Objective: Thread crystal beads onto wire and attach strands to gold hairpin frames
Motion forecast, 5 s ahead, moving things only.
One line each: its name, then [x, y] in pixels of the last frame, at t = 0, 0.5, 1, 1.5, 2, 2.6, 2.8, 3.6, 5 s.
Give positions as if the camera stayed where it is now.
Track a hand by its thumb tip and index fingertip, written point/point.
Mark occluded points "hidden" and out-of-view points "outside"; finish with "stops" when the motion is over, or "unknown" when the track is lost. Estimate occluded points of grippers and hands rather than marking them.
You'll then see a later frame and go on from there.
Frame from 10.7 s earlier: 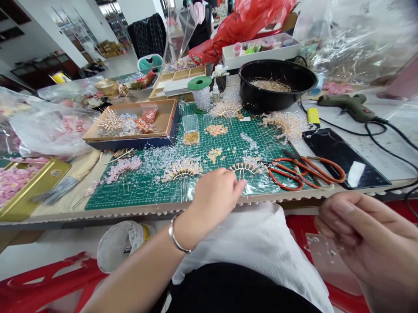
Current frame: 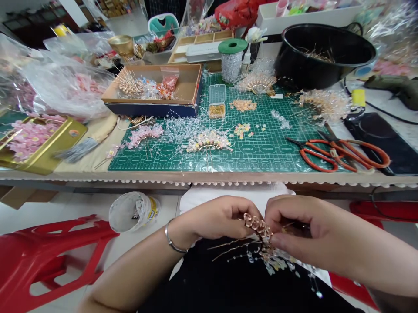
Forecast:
gold hairpin frame with crystal beads: [264, 237] [271, 235] [279, 216] [263, 203] [248, 193] [241, 195] [237, 197] [232, 162] [233, 168]
left hand: [262, 241]/[253, 230] [276, 217]/[272, 226] [264, 224]/[264, 239] [264, 213]/[252, 216] [235, 200]/[232, 209] [207, 207]/[213, 192] [226, 220]/[234, 208] [225, 171]/[234, 171] [222, 180]/[234, 163]
right hand: [272, 234]/[278, 243] [273, 231]/[275, 239] [285, 215]/[289, 228] [272, 206]/[272, 214] [256, 198]/[255, 203] [244, 191]/[247, 204] [242, 195]/[243, 207] unknown

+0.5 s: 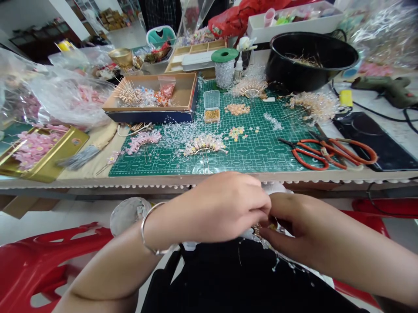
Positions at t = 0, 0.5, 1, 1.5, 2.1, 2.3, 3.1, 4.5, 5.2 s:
gold hairpin frame with crystal beads: [263, 231] [268, 213] [255, 202] [240, 193] [234, 194] [229, 196] [222, 163] [222, 168] [233, 180]
left hand: [264, 213]/[261, 223] [253, 220]/[253, 235] [253, 210]/[243, 214] [227, 199]/[224, 207] [199, 206]/[206, 191] [218, 218]/[225, 206] [216, 172]/[224, 172] [212, 180]/[223, 164] [217, 187]/[229, 175]
right hand: [266, 228]/[267, 236] [276, 213]/[280, 224] [264, 204]/[264, 212] [249, 198]/[249, 202] [236, 191]/[239, 203] [235, 195]/[236, 206] unknown

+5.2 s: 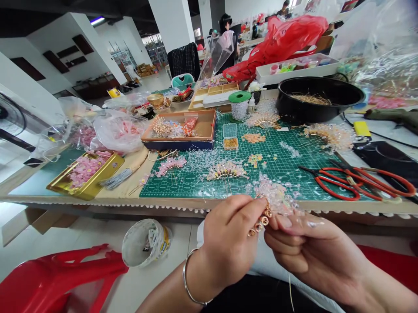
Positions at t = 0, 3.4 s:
gold hairpin frame with crystal beads: [269, 207] [287, 249]
left hand: [254, 213]/[266, 202] [265, 248]/[287, 242]
right hand: [277, 221]/[286, 233] [285, 247]/[288, 264]

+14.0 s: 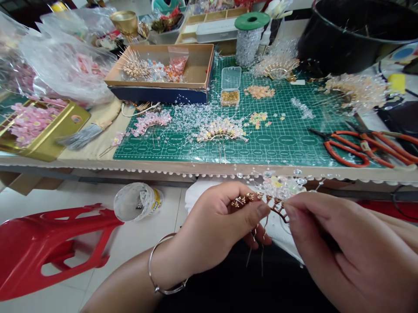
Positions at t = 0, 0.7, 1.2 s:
gold hairpin frame with crystal beads: [268, 198] [267, 193] [267, 189]
left hand: [281, 209]/[262, 216] [277, 202]/[270, 212] [267, 196]/[269, 207]
right hand: [289, 214]/[290, 216] [285, 205]/[286, 202] [291, 210]/[278, 201]

